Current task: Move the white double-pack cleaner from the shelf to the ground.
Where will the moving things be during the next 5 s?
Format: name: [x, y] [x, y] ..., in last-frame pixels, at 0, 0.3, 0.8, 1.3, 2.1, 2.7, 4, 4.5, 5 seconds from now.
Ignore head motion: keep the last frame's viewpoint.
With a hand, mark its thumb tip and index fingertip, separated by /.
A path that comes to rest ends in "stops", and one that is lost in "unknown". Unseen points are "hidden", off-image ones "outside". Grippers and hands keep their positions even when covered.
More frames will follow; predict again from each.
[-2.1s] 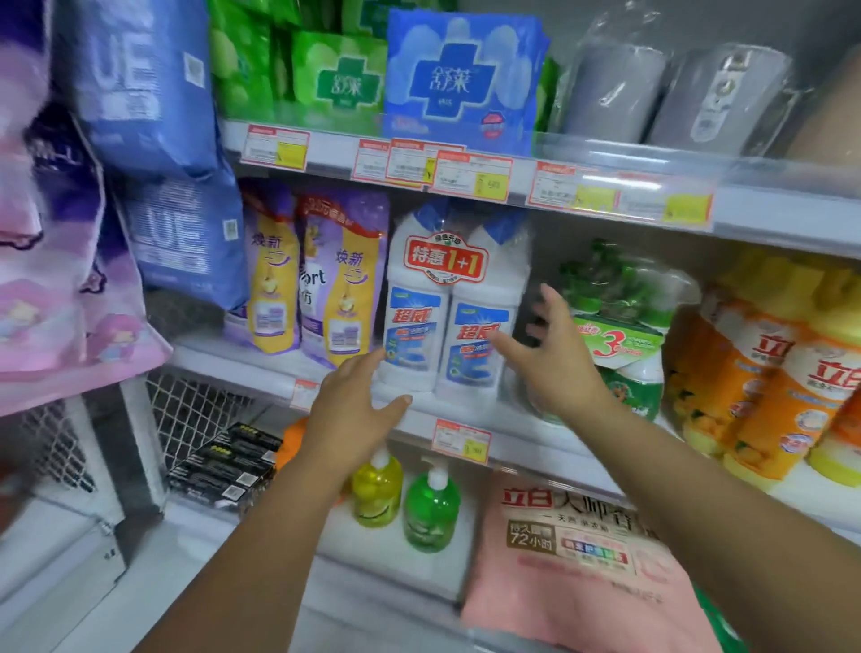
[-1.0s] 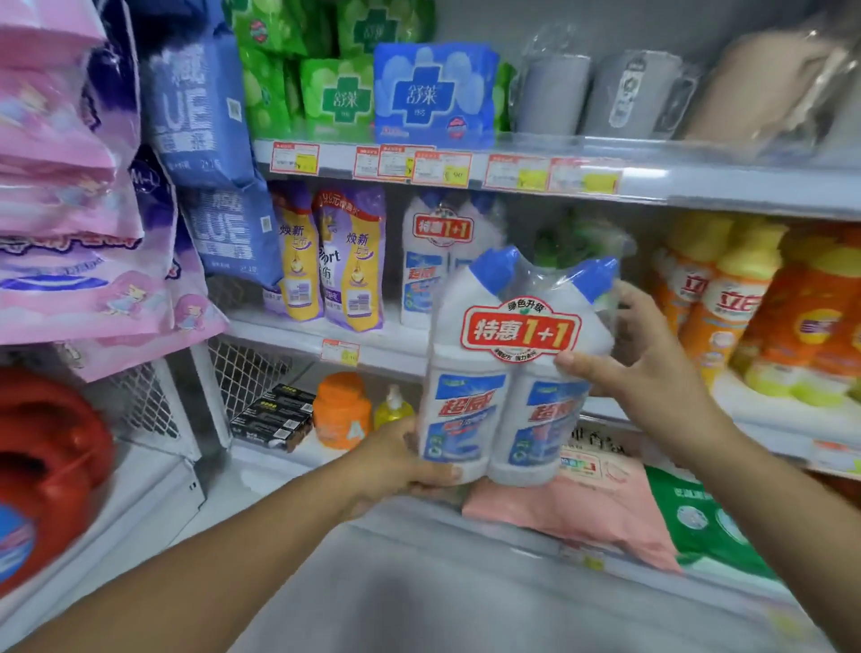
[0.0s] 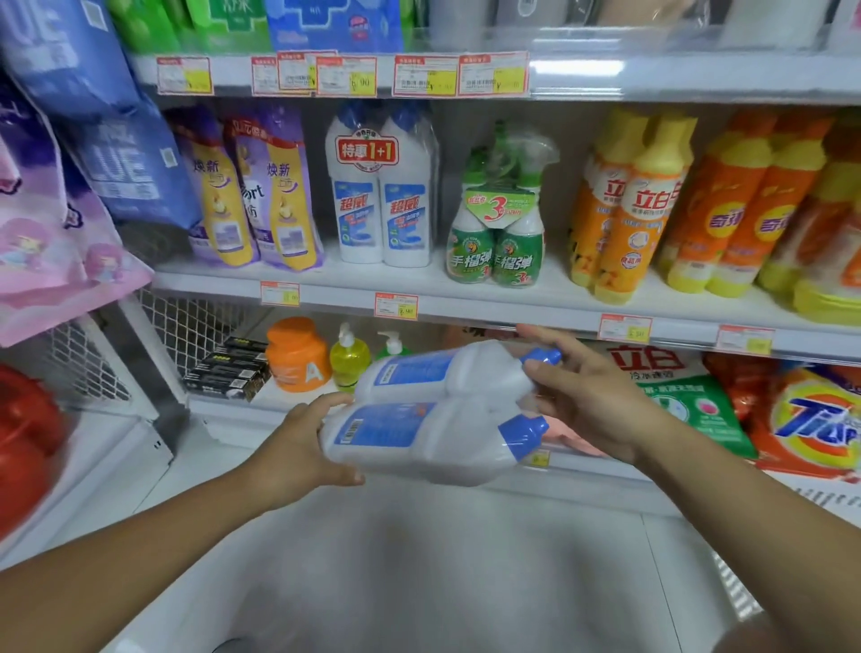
white double-pack cleaner: [437, 409] [454, 422] [477, 422] [482, 441] [462, 496] [468, 506] stops
white double-pack cleaner: [382, 187] [382, 187] [382, 187] [382, 187] [382, 187] [382, 187] [367, 199] [443, 307] [483, 385]
left hand: [370, 487]/[361, 397] [385, 494]/[384, 405] [395, 484]/[391, 412] [429, 480]/[426, 447] [436, 489]/[432, 464] [365, 329]/[353, 300] [344, 289]/[309, 241] [406, 405]/[407, 373] [416, 471]/[425, 416]
right hand: [524, 368]/[511, 334] [546, 387]/[529, 342] [581, 371]/[563, 349] [535, 381]/[555, 373] [483, 487]/[491, 472] [439, 330]/[439, 317] [387, 235]/[400, 200] [476, 336]/[491, 272] [559, 345]/[537, 325]

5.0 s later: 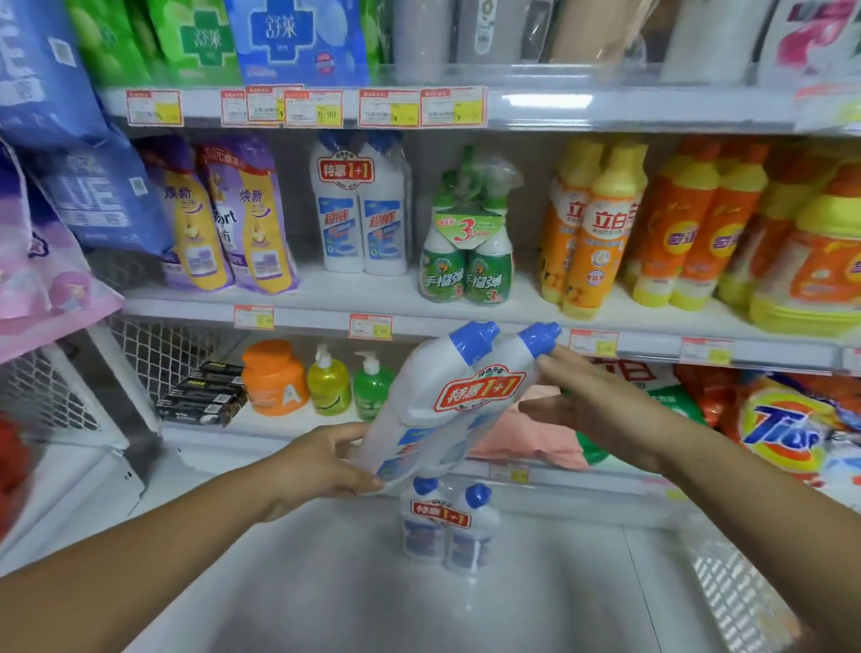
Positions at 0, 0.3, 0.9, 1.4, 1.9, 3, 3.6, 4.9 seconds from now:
white double-pack cleaner: [451, 405] [476, 424] [469, 432] [452, 435] [442, 554] [425, 588] stops
white double-pack cleaner: [361, 205] [361, 205] [361, 205] [361, 205] [361, 205] [361, 205] [351, 203] [359, 257]
left hand: [387, 494]/[396, 437] [408, 504]/[405, 433] [405, 495]/[393, 404] [376, 529]/[394, 461] [414, 576]/[408, 520] [370, 413]/[372, 384] [344, 318]/[321, 281] [333, 350]/[329, 312]
right hand: [521, 364]/[502, 344] [563, 361]/[541, 350] [562, 413]/[531, 363] [543, 386]/[527, 373] [461, 516]/[496, 523] [448, 423]/[447, 404] [365, 244]/[375, 215] [381, 301]/[384, 265]

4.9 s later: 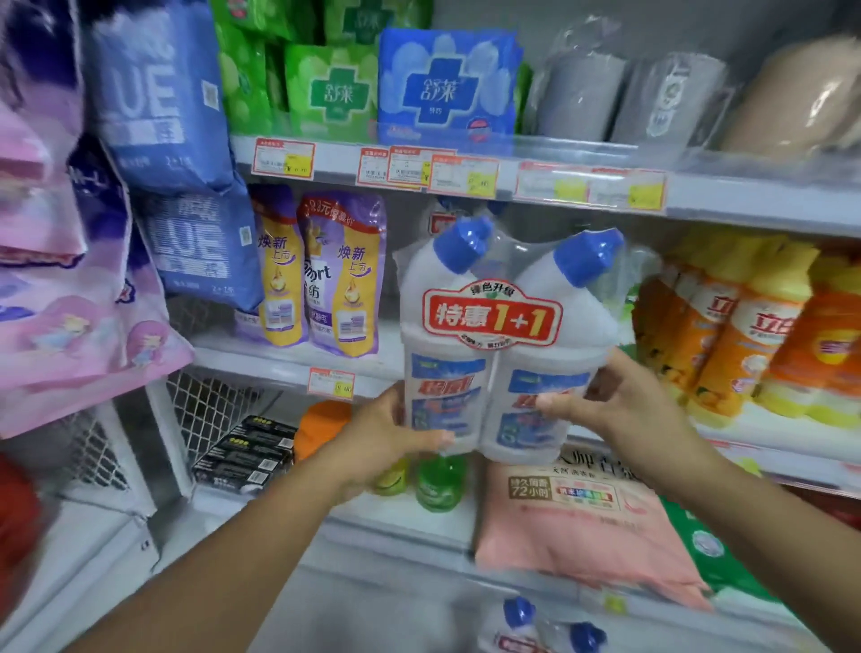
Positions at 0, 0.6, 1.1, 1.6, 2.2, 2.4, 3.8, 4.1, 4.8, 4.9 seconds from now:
white double-pack cleaner: [500, 343] [705, 617] outside outside outside outside hidden hidden hidden hidden
white double-pack cleaner: [451, 218] [451, 218] [451, 218] [451, 218] [451, 218] [451, 218] [451, 218] [458, 258] [454, 274] [454, 278]
left hand: [450, 447]/[440, 397] outside/[500, 544] outside/[528, 563] outside/[540, 578] outside outside [445, 395]/[428, 355] [442, 387]/[430, 367] [438, 393]/[429, 368] [431, 395]/[423, 366]
right hand: [539, 405]/[541, 359] [791, 569]/[708, 482] outside/[777, 588] outside/[761, 546] outside outside [494, 352]/[494, 333] [458, 299]/[497, 280] [456, 315]/[465, 301] [462, 325]/[468, 310]

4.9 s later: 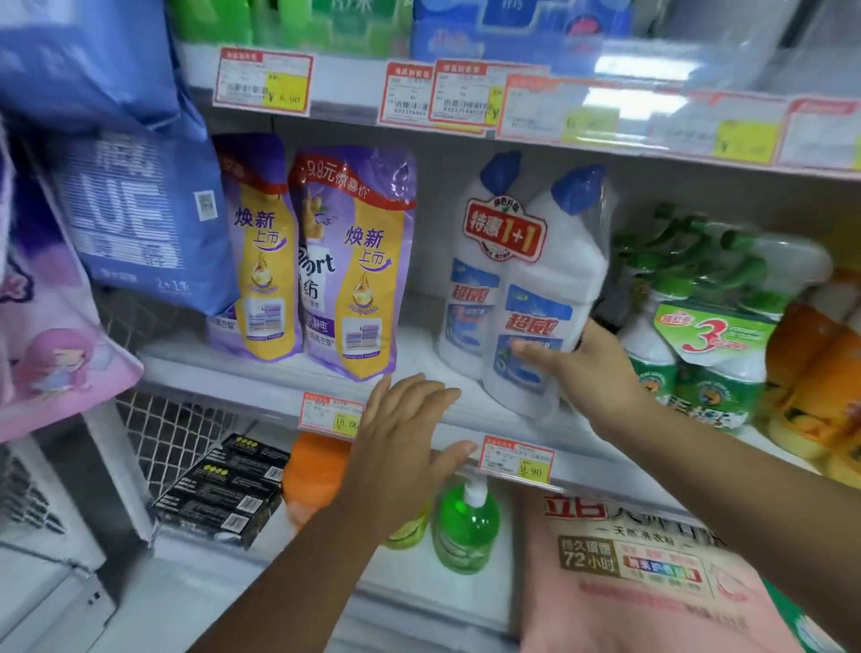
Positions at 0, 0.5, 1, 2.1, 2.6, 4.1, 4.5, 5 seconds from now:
white double-pack cleaner: [522, 280] [689, 338] outside outside outside [528, 285] [516, 271] [514, 249]
left hand: [471, 441]/[457, 396] [523, 558]/[495, 426] outside outside outside [462, 409]/[424, 347] [460, 407]/[422, 357] [457, 405]/[431, 368]
right hand: [515, 344]/[522, 322] [720, 508]/[703, 434] outside outside outside [531, 370]/[576, 310] [515, 351]/[558, 296] [513, 315]/[559, 272]

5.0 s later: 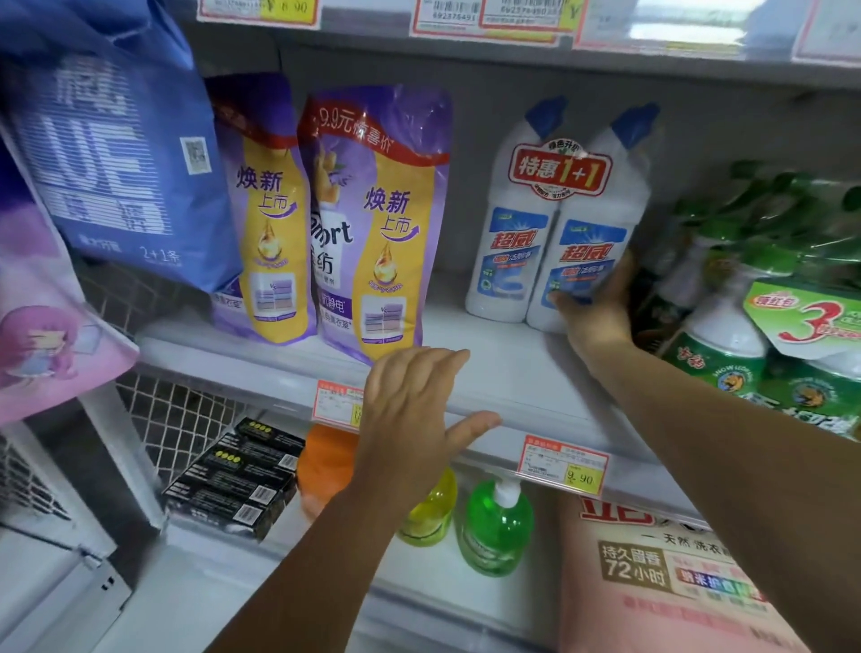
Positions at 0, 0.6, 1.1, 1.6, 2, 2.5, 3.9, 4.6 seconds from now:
white double-pack cleaner: outside outside outside outside hidden hidden [554, 226] [564, 225]
left hand: [495, 399]/[461, 354] [492, 403]/[460, 359] outside outside outside outside/[632, 620] [480, 426]/[442, 365] [472, 442]/[435, 365]
right hand: [554, 295]/[609, 245] [549, 291]/[597, 271] outside outside outside outside [553, 293]/[593, 265] [557, 310]/[587, 295]

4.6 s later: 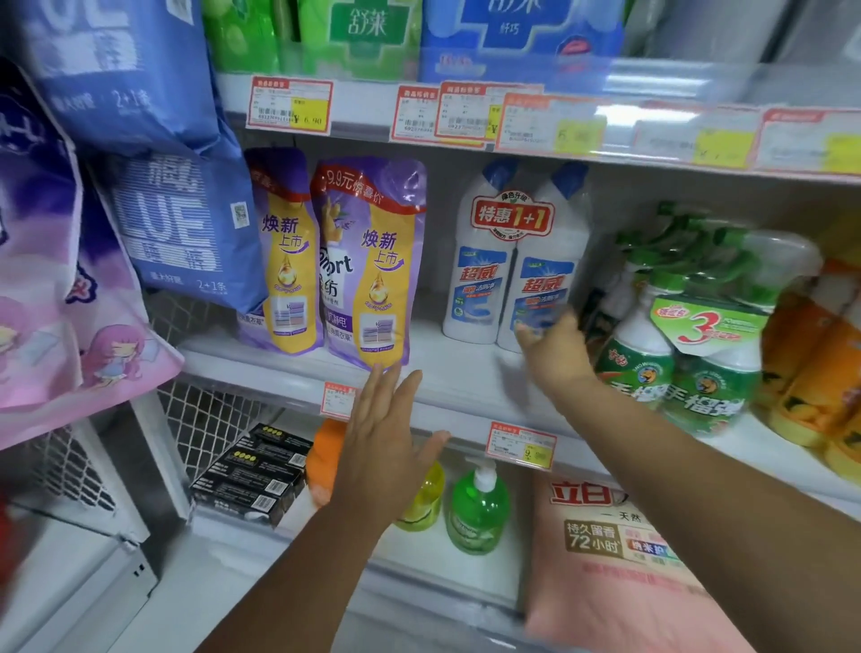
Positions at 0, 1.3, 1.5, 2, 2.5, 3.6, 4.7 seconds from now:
white double-pack cleaner: hidden outside outside [556, 341] [518, 282] [516, 266] [527, 238]
left hand: [448, 428]/[419, 369] outside outside [503, 409]/[473, 366] [449, 424]/[413, 375] [446, 422]/[413, 374] outside
right hand: [519, 322]/[546, 310] outside outside/[811, 623] [575, 412]/[632, 346] [520, 331]/[563, 301] [521, 351]/[554, 326] outside

